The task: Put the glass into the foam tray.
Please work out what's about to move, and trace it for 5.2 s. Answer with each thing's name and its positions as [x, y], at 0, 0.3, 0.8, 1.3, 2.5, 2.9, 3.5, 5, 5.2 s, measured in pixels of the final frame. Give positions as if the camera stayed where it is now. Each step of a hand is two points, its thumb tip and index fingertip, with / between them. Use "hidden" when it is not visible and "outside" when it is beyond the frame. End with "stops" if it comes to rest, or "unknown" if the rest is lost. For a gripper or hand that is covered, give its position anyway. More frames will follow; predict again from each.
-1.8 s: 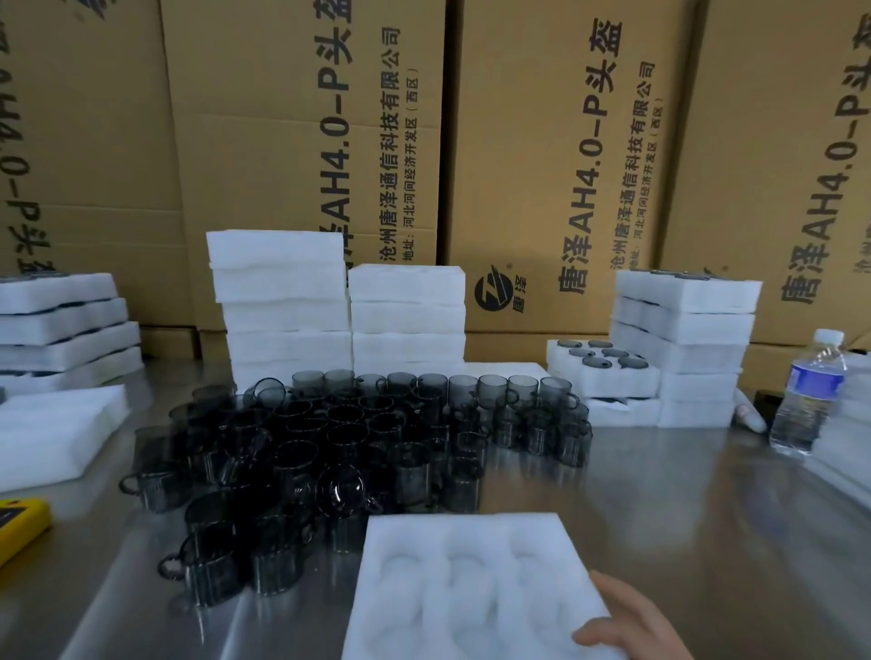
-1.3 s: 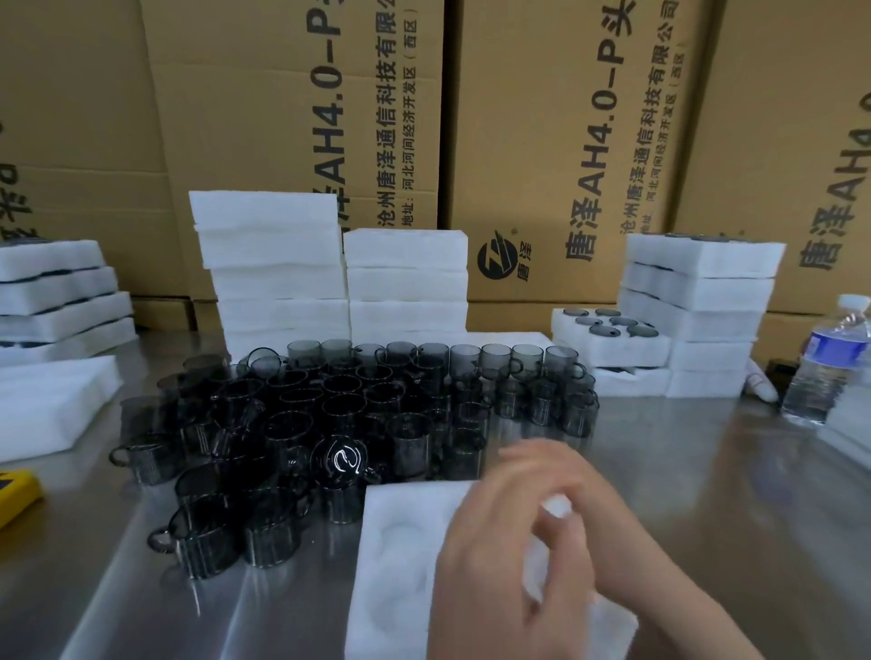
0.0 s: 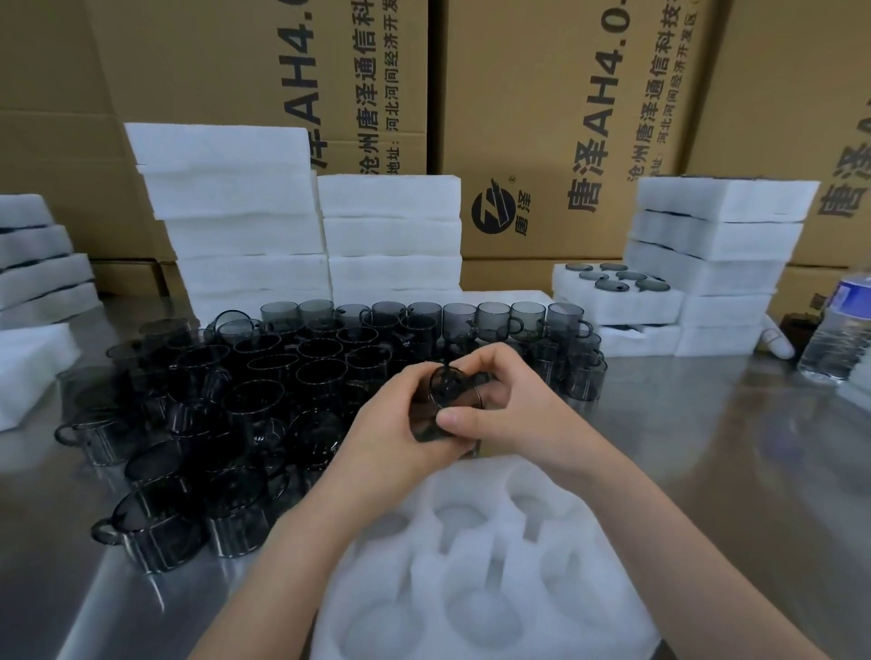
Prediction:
smoky gray glass cup: [446, 401] [459, 408] [451, 424] [445, 415] [447, 418] [435, 413] [446, 422] [475, 414] [471, 409]
left hand: [473, 442]/[458, 373] [478, 453]/[473, 383] [473, 473]/[475, 392] [468, 462]/[465, 392] [451, 448]/[465, 373] [463, 448]/[456, 374] [446, 432]/[455, 377] [475, 454]/[475, 398] [478, 457]/[475, 386]
right hand: [438, 424]/[456, 377] [440, 415]/[460, 379] [475, 387]/[465, 397] [452, 453]/[452, 392] [467, 397]/[491, 404] [466, 394]/[469, 431] [478, 391]/[463, 410] [484, 375]/[476, 384] [494, 380]/[465, 374]

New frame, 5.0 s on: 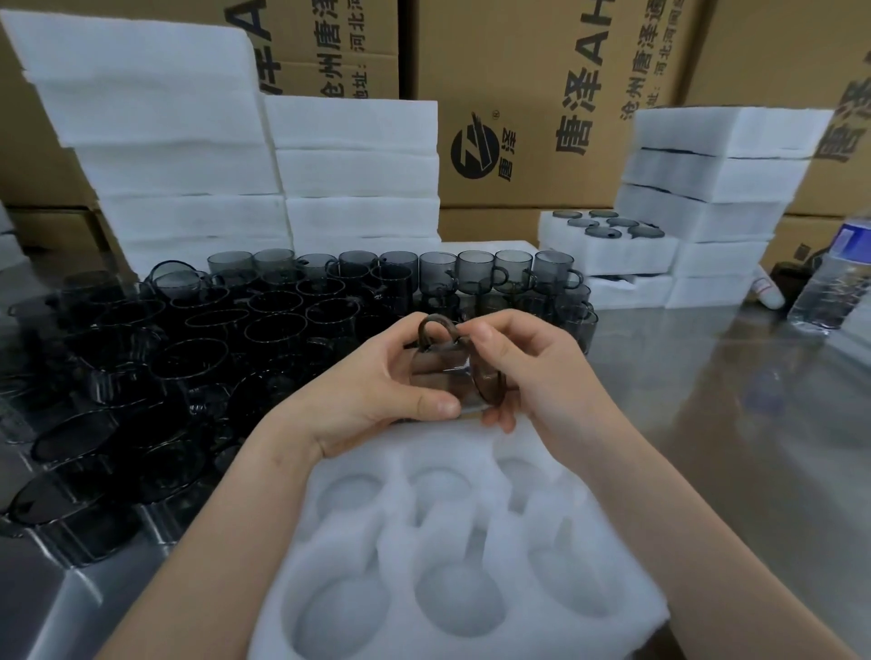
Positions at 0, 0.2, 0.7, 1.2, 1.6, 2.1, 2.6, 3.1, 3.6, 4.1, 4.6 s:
smoky gray glass cup: [456, 373] [450, 367] [437, 369] [440, 366] [424, 356] [430, 355] [442, 336] [453, 338] [445, 346] [450, 357] [436, 343]
left hand: [456, 418]/[455, 354] [459, 422]/[455, 340] [429, 406]/[434, 353] [434, 415]/[445, 327] [468, 404]/[427, 288] [463, 395]/[447, 292] [474, 405]/[407, 261] [456, 385]/[442, 307] [463, 401]/[436, 275] [459, 402]/[452, 297] [448, 387]/[427, 280]
right hand: [465, 326]/[455, 336] [477, 331]/[443, 325] [428, 399]/[448, 343] [471, 314]/[445, 319] [427, 374]/[427, 321] [455, 313]/[426, 317] [474, 308]/[413, 321] [486, 305]/[446, 305] [471, 311]/[432, 320] [470, 315]/[474, 337] [466, 322]/[452, 310]

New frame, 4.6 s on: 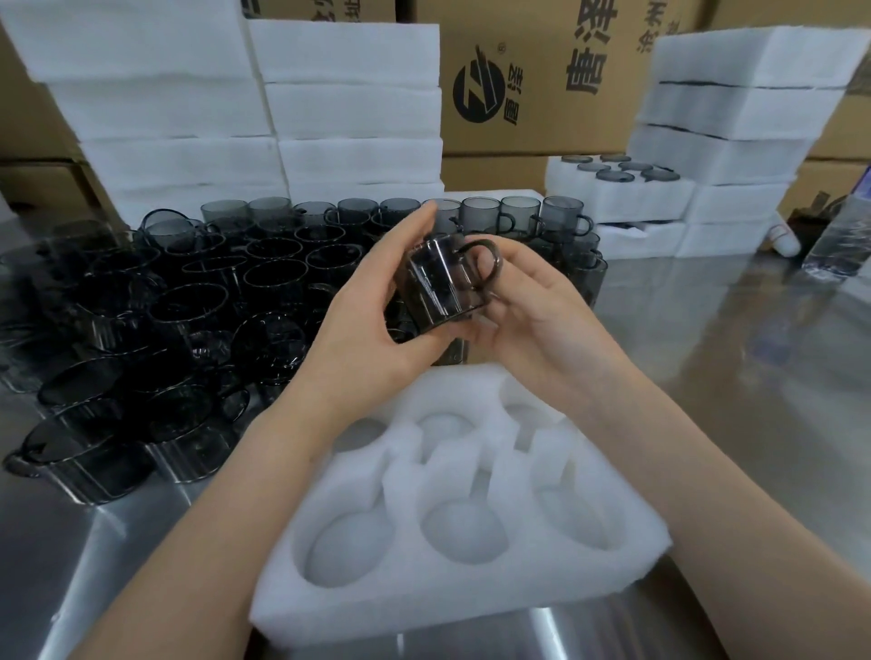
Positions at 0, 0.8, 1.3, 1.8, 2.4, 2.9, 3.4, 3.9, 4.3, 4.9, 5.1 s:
smoky gray glass cup: [442, 282] [451, 281] [436, 294] [456, 288] [444, 287] [367, 363] [357, 393] [363, 391] [350, 410] [363, 406] [357, 411]
left hand: [455, 327]/[432, 214] [470, 306]/[437, 195] [468, 297]/[459, 261] [437, 281]/[459, 243] [440, 329]/[430, 236] [326, 250]/[368, 208] [314, 238]/[349, 205] [346, 295]/[386, 272] [369, 414]/[377, 306] [374, 384]/[397, 304] [264, 308]/[309, 315]
right hand: [474, 258]/[459, 246] [490, 242]/[442, 271] [472, 255]/[441, 292] [490, 249]/[457, 295] [473, 258]/[438, 264] [397, 387]/[320, 313] [364, 420]/[287, 353] [379, 415]/[307, 367] [364, 431]/[330, 411] [414, 359]/[368, 371] [337, 327]/[305, 287]

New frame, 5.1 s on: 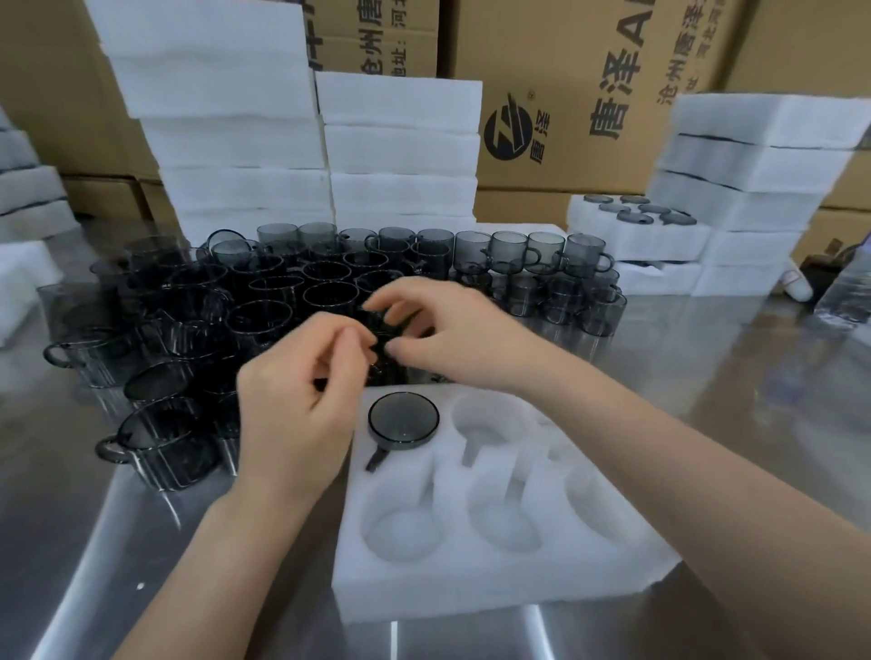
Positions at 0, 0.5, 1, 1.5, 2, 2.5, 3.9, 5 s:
smoky gray glass cup: [328, 360] [327, 358] [436, 280] [472, 305] [479, 308] [484, 313] [480, 315] [491, 301]
left hand: [343, 328]/[376, 336] [266, 318]/[303, 321] [424, 317]/[428, 226] [471, 347]/[469, 275] [474, 348]/[478, 273] [477, 353]/[482, 280] [483, 351]/[480, 289] [487, 325]/[481, 234]
right hand: [389, 346]/[364, 309] [313, 397]/[316, 332] [435, 266]/[421, 265] [488, 330]/[464, 291] [477, 339]/[479, 286] [473, 346]/[491, 300] [476, 346]/[488, 305] [521, 286]/[496, 281]

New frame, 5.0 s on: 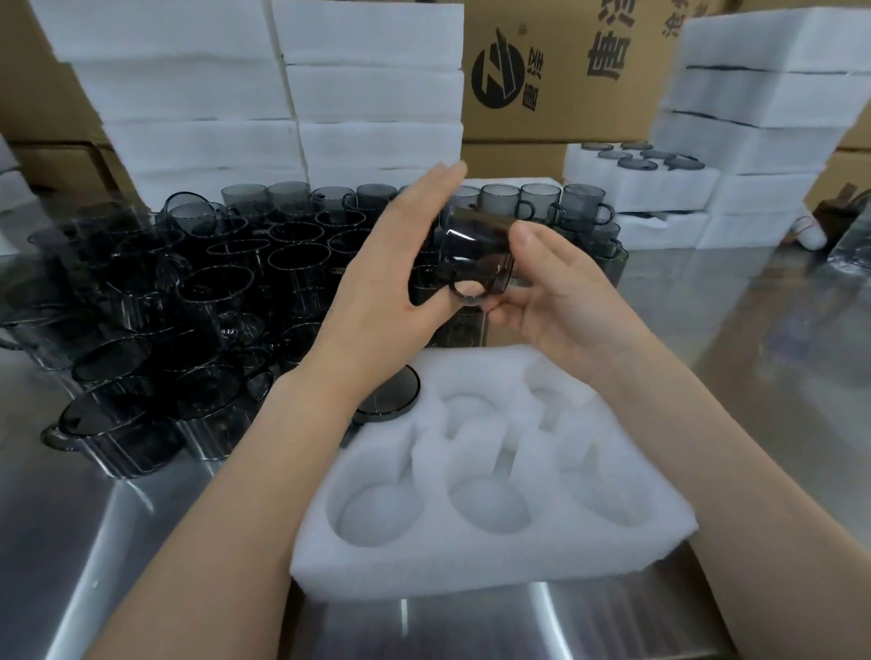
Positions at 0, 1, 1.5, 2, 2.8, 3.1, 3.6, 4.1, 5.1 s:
smoky gray glass cup: [475, 253] [483, 255] [485, 264] [467, 269] [484, 261] [476, 270] [484, 265] [475, 286] [482, 251]
left hand: [472, 282]/[460, 173] [476, 295]/[467, 214] [456, 299]/[476, 206] [487, 318]/[465, 205] [486, 315]/[485, 173] [483, 304]/[480, 199] [487, 309]/[495, 194] [488, 319]/[494, 213] [482, 297]/[472, 185]
right hand: [509, 234]/[481, 232] [483, 261]/[505, 234] [516, 209]/[500, 239] [462, 273]/[459, 241] [514, 209]/[461, 230] [484, 228]/[451, 241] [513, 213]/[452, 235] [484, 249]/[440, 264] [521, 213]/[473, 221]

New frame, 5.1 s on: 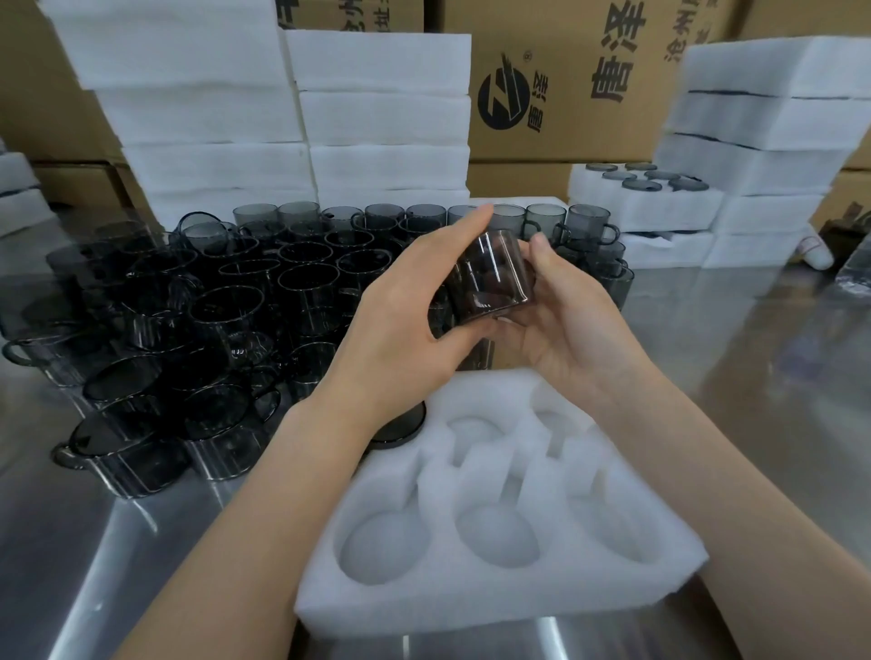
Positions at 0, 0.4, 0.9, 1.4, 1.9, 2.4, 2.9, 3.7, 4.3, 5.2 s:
smoky gray glass cup: [489, 275] [483, 274] [464, 262] [450, 260] [471, 276] [464, 265] [476, 283] [485, 387] [471, 410] [486, 413]
left hand: [489, 320]/[479, 211] [501, 325]/[453, 202] [464, 305]/[443, 225] [451, 249]/[466, 249] [474, 301]/[461, 232] [474, 291]/[445, 225] [460, 287]/[452, 226] [433, 289]/[447, 305] [438, 300]/[449, 323] [415, 291]/[420, 315]
right hand: [528, 238]/[480, 245] [513, 257]/[509, 247] [503, 252]/[496, 297] [498, 275]/[482, 265] [524, 235]/[516, 308] [515, 253]/[511, 262] [541, 241]/[499, 187] [480, 423]/[433, 340] [456, 444]/[423, 361] [446, 346]/[461, 302]

